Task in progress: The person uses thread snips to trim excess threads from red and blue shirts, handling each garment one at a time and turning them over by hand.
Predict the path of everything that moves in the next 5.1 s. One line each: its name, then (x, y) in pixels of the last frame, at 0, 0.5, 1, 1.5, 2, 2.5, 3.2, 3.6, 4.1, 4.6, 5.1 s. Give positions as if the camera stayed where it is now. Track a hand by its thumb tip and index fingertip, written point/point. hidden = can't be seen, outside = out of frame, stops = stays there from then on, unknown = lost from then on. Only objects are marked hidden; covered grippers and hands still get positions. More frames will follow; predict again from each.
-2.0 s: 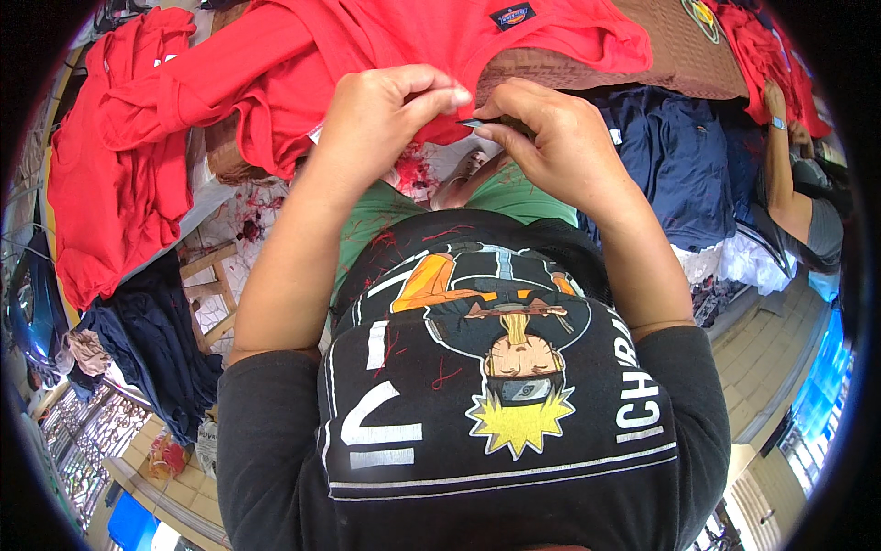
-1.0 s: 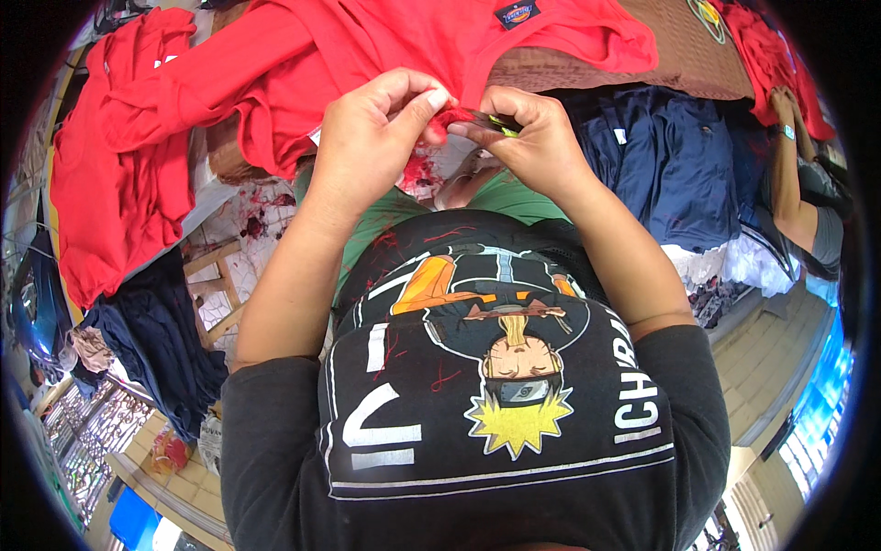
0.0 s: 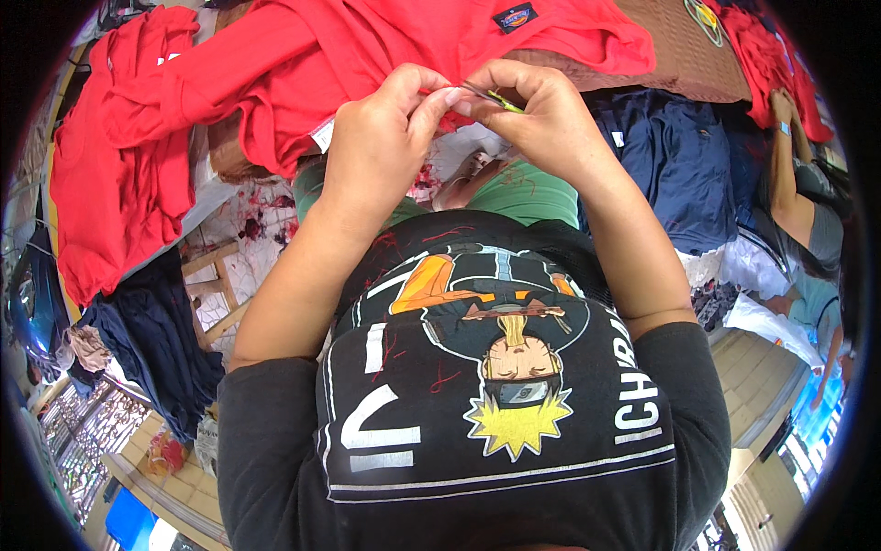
yellow-green thread snips: (496, 99) (503, 109) (503, 109) (496, 107) (505, 101) (519, 88) (518, 91) (488, 99) (480, 101) (510, 95) (505, 98)
left hand: (452, 94)/(441, 90) (459, 120)/(458, 114) (452, 99)/(449, 95) (455, 99)/(452, 94) (448, 88)/(453, 91) (374, 93)/(365, 94) (414, 107)/(409, 107) (408, 100)/(407, 101) (416, 94)/(413, 93) (358, 84)/(370, 79) (431, 88)/(430, 92)
right hand: (463, 106)/(466, 99) (475, 112)/(481, 93) (500, 121)/(498, 103) (490, 120)/(493, 105) (498, 112)/(480, 84) (499, 103)/(481, 82) (499, 101)/(486, 83) (477, 116)/(471, 85) (473, 115)/(465, 89) (474, 108)/(473, 95) (482, 111)/(480, 88)

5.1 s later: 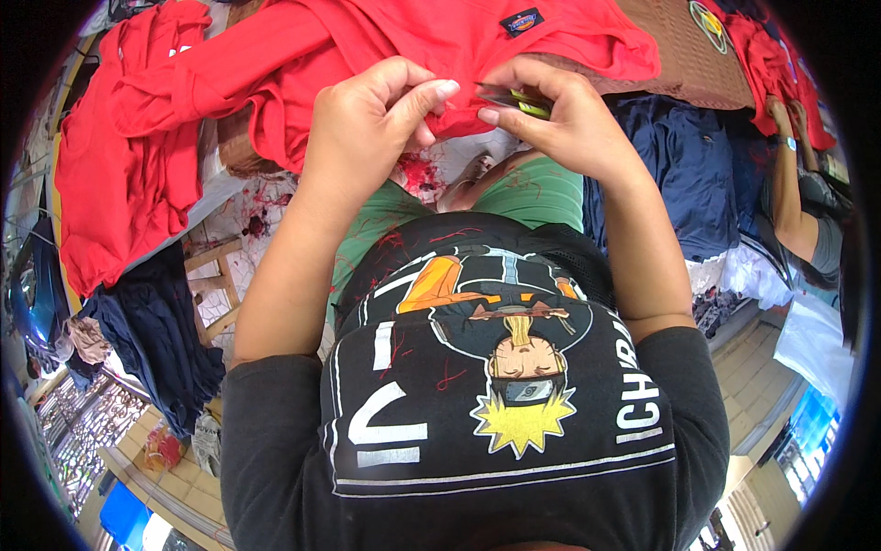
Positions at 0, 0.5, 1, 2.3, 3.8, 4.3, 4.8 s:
red long-sleeved shirt: (392, 41) (390, 44) (390, 45) (399, 32) outside outside outside
yellow-green thread snips: (516, 101) (502, 106) (488, 115) (541, 70) (558, 19) outside (568, 26)
left hand: (444, 89)/(442, 92) (450, 78)/(446, 95) (454, 91)/(445, 97) (440, 93)/(444, 92) outside outside/(417, 14) (441, 27)/(461, 23)
right hand: (493, 113)/(491, 91) (488, 120)/(486, 100) (478, 125)/(479, 107) (536, 87)/(529, 59) (506, 2)/outside outside (501, 13)/outside

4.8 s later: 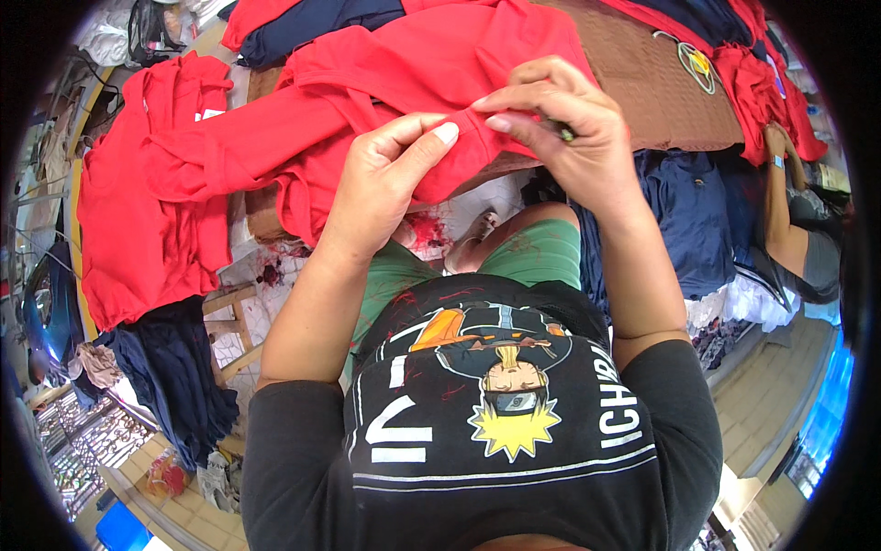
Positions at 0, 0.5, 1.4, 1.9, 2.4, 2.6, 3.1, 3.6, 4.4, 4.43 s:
red long-sleeved shirt: (399, 96) (391, 119) (398, 122) (411, 89) (467, 106) (467, 106) (444, 114) (440, 124) (476, 100) (473, 97)
yellow-green thread snips: (557, 128) (597, 174) (564, 142) (725, 136) (752, 42) (671, 107) (559, 134) (538, 136) (551, 164) (552, 164)
left hand: (449, 134)/(466, 126) (465, 154)/(473, 140) (462, 163)/(477, 152) (326, 60)/(341, 20) (491, 4)/outside (398, 35)/(413, 34) (461, 146)/(457, 134) (399, 104)/(409, 114) (497, 130)/(497, 122) (496, 124)/(497, 119)
right hand: (500, 117)/(497, 99) (537, 174)/(534, 156) (525, 153)/(528, 107) (671, 101)/(677, 65) (738, 40)/(727, 8) (653, 99)/(643, 82) (528, 139)/(519, 113) (496, 141)/(497, 128) (509, 170)/(501, 154) (511, 171)/(503, 154)

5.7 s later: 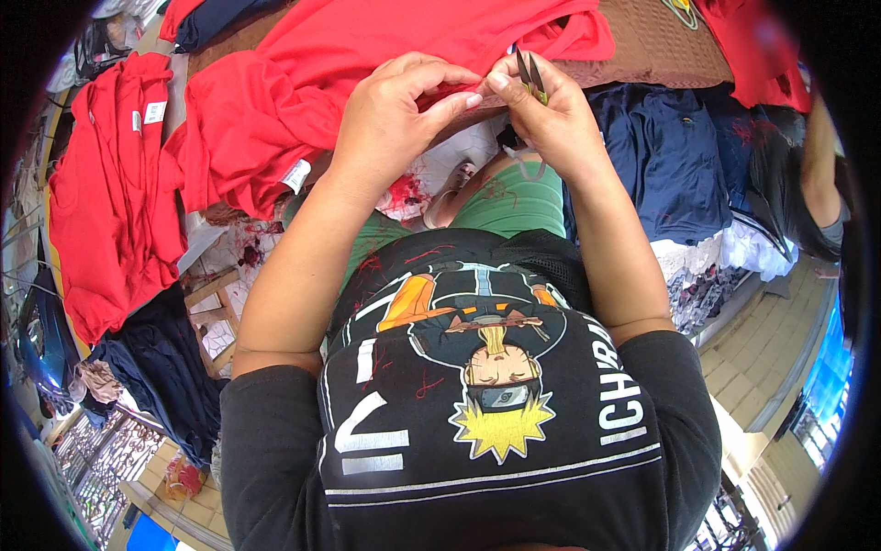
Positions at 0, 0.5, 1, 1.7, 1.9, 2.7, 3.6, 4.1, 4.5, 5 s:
red long-sleeved shirt: (361, 55) (352, 61) (343, 66) (352, 62) (358, 68) (352, 64) (364, 70) (363, 72) (360, 75) (367, 61)
yellow-green thread snips: (531, 77) (531, 86) (498, 90) (519, 110) (500, 105) (506, 102) (516, 111) (521, 112) (496, 112) (515, 123)
left hand: (469, 100)/(466, 78) (462, 83)/(457, 76) (461, 81)/(458, 79) (444, 115)/(439, 96) (451, 121)/(446, 93) (444, 120)/(429, 145) (432, 117)/(438, 106) (443, 102)/(446, 98) (453, 116)/(453, 108) (418, 107)/(419, 109)
right hand: (490, 79)/(486, 84) (489, 92)/(488, 79) (502, 92)/(512, 77) (501, 124)/(490, 98) (472, 113)/(472, 99) (498, 113)/(516, 93) (482, 119)/(482, 101) (491, 115)/(501, 93) (491, 127)/(505, 109) (482, 131)/(496, 107)

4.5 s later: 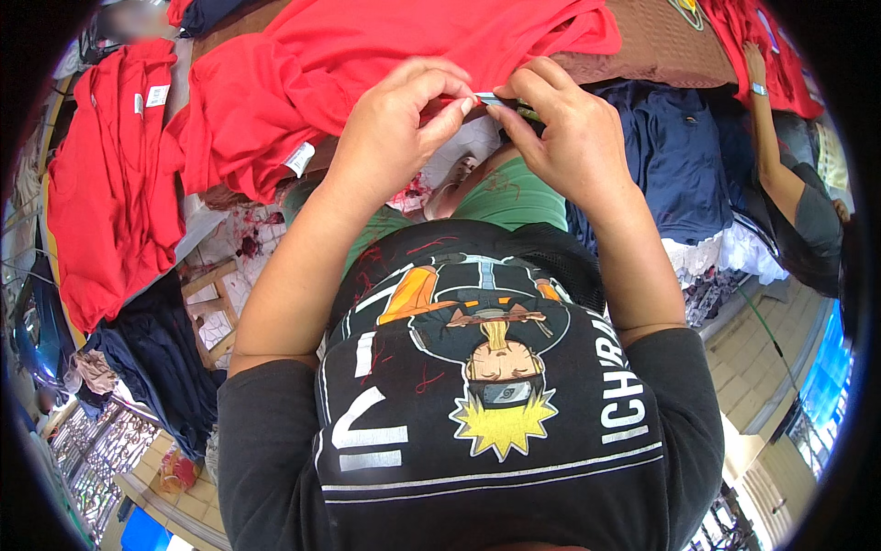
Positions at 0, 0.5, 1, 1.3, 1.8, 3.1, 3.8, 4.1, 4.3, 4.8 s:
red long-sleeved shirt: (372, 55) (378, 44) (376, 56) (372, 67) (373, 71) (402, 38) (354, 27) (369, 12) (355, 1) (355, 33)
yellow-green thread snips: (504, 101) (521, 113) (517, 98) (522, 107) (492, 127) (563, 65) (720, 148) (530, 15) (491, 52) (527, 3)
left hand: (461, 103)/(460, 95) (427, 92)/(428, 94) (436, 115)/(429, 95) (427, 134)/(431, 119) (431, 148)/(438, 129) (409, 123)/(423, 80) (419, 54)/(415, 45) (442, 61)/(419, 38) (434, 40)/(413, 4) (440, 89)/(460, 47)
right hand: (499, 115)/(513, 98) (489, 120)/(502, 97) (482, 103)/(489, 96) (490, 106)/(509, 88) (487, 136)/(490, 113) (538, 86)/(545, 61) (646, 167)/(614, 135) (494, 21)/(492, 9) (473, 58)/(463, 26) (483, 4)/outside

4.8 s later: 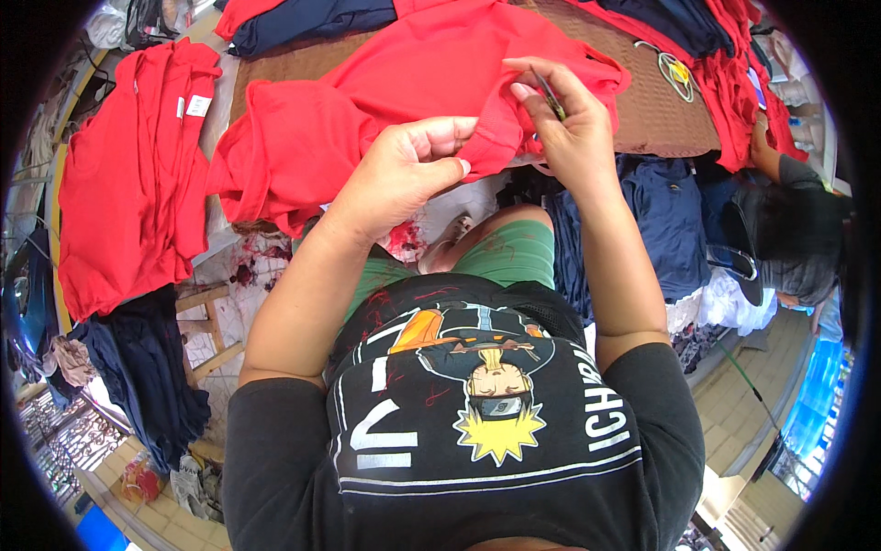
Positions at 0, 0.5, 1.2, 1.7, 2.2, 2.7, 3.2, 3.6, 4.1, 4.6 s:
red long-sleeved shirt: (406, 99) (386, 69) (383, 79) (435, 19) (425, 115) (388, 114) (380, 114) (378, 113) (465, 99) (390, 112)
yellow-green thread snips: (549, 94) (619, 126) (666, 83) (689, 62) (615, 105) (516, 101) (510, 113) (505, 122) (543, 93) (591, 131)
left hand: (472, 164)/(490, 126) outside (545, 87)/(546, 65) unknown
right hand: (514, 91)/(513, 73) (582, 98)/(583, 80) (580, 74)/(597, 69) (662, 36)/(662, 27) (582, 89)/(603, 81) (505, 104)/(507, 93) (498, 117)/(497, 106) (491, 123)/(492, 109) (540, 99)/(542, 84) (570, 122)/(583, 107)

